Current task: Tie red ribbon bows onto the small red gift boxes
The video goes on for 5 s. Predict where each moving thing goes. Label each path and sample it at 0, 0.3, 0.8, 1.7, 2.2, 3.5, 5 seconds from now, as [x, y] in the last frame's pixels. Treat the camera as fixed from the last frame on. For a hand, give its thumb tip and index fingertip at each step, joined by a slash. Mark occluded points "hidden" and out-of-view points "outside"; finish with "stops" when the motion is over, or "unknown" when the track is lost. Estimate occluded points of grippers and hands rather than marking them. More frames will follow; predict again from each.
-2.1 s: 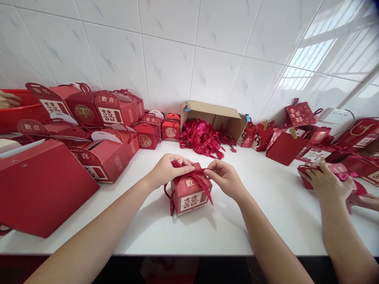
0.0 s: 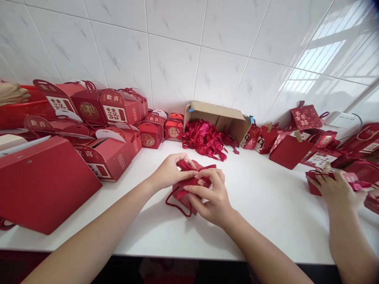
red gift box with double-happiness label and bow: [191, 188] [191, 188] [192, 178] [275, 163] stops
small red gift box with gold lettering: [174, 130] [174, 130] [174, 130] [174, 130] [176, 125] [183, 137] [207, 155]
left hand: [199, 174]/[191, 171] [198, 175]/[195, 175] [192, 158]/[187, 152] [178, 157]/[178, 151] [175, 139]/[174, 125] [184, 151]/[180, 143] [187, 155]/[188, 141]
right hand: [190, 190]/[185, 190] [193, 192]/[187, 194] [191, 183]/[200, 157] [205, 166]/[209, 155] [203, 155]/[206, 150] [205, 156]/[204, 157] unknown

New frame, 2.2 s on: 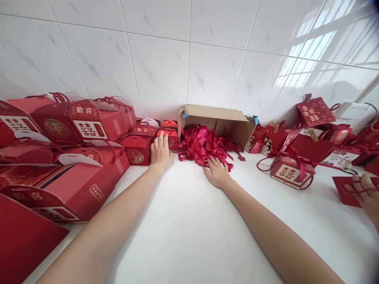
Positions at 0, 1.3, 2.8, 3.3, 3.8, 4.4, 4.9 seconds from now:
small red gift box with gold lettering: [168, 138] [173, 159] [213, 199] [205, 191] [208, 193] [233, 226] [240, 236]
red satin ribbon: hidden hidden hidden [244, 170] [245, 179] [239, 180] [237, 186]
left hand: [170, 151]/[168, 135] [180, 167]/[175, 158] [185, 175]/[184, 157] [185, 171]/[188, 157] [185, 172]/[188, 158] [193, 183]/[200, 167] [195, 186]/[202, 168]
right hand: [205, 168]/[208, 160] [207, 170]/[206, 170] unknown

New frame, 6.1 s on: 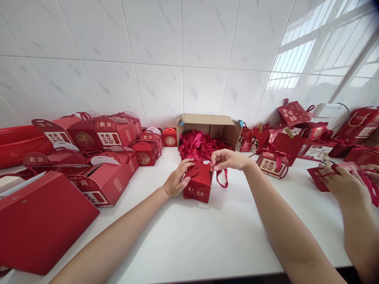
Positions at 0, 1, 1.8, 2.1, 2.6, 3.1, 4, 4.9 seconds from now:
red satin ribbon: [220, 175] [210, 168] [219, 181] [219, 182] [216, 180] [214, 173] [202, 164] [197, 170]
left hand: [189, 177]/[196, 165] [192, 174]/[195, 157] [192, 174]/[189, 159] [193, 176]/[191, 158] [187, 162]/[187, 159] [185, 160]/[185, 164] [176, 169]/[178, 166] [181, 167]/[175, 178]
right hand: [214, 170]/[214, 166] [235, 138]/[229, 132] [198, 159]/[195, 153] [196, 163]/[196, 161] [194, 164]/[194, 161] [201, 152]/[202, 150] [213, 170]/[214, 171] [212, 175]/[218, 178]

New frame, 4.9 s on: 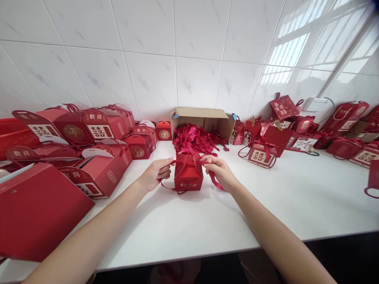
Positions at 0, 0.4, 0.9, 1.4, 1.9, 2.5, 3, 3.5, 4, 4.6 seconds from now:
left hand: [174, 158]/[168, 169] [174, 160]/[174, 163] [177, 163]/[174, 165] [178, 164]/[178, 167] [177, 164]/[178, 166] [177, 165]/[177, 167] [177, 165]/[177, 167] [176, 165]/[180, 165] [177, 164]/[178, 165] [177, 165]/[170, 169]

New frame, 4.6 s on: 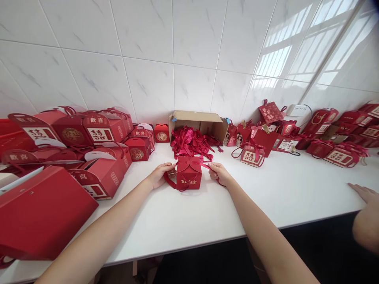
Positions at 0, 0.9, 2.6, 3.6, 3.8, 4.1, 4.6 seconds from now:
small red gift box with gold lettering: [189, 174] [190, 173] [186, 165] stops
red satin ribbon: [189, 163] [189, 163] [178, 143] [181, 141] stops
left hand: [178, 165]/[171, 169] [171, 168]/[161, 172] [171, 121]/[176, 118] [181, 119]/[183, 114] [184, 120]/[180, 112] [177, 115]/[176, 109] [177, 110]/[177, 111]
right hand: [208, 163]/[213, 170] [209, 168]/[217, 174] [196, 121]/[194, 121] [203, 118]/[204, 107] stops

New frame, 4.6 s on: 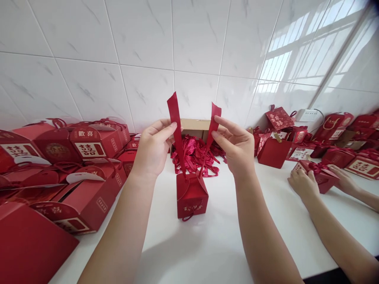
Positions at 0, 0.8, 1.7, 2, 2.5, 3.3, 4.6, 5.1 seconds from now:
small red gift box with gold lettering: [192, 196] [193, 196] [194, 208] [194, 208] [194, 208] [194, 208] [194, 218] [192, 217]
red satin ribbon: [182, 162] [185, 165] [185, 171] [182, 173] [194, 152] [194, 170] [195, 199] [193, 197]
left hand: [179, 124]/[179, 124] [188, 129]/[186, 128] [186, 127]/[185, 131] [202, 140]/[199, 142] [195, 137]/[192, 132] [159, 154]/[163, 148] [193, 193]/[179, 200] [180, 187]/[159, 197]
right hand: [214, 133]/[214, 118] [223, 129]/[222, 111] [223, 129]/[218, 115] [204, 141]/[202, 133] [207, 146]/[196, 152] [241, 177]/[234, 183] [203, 200]/[215, 209] [211, 193]/[218, 207]

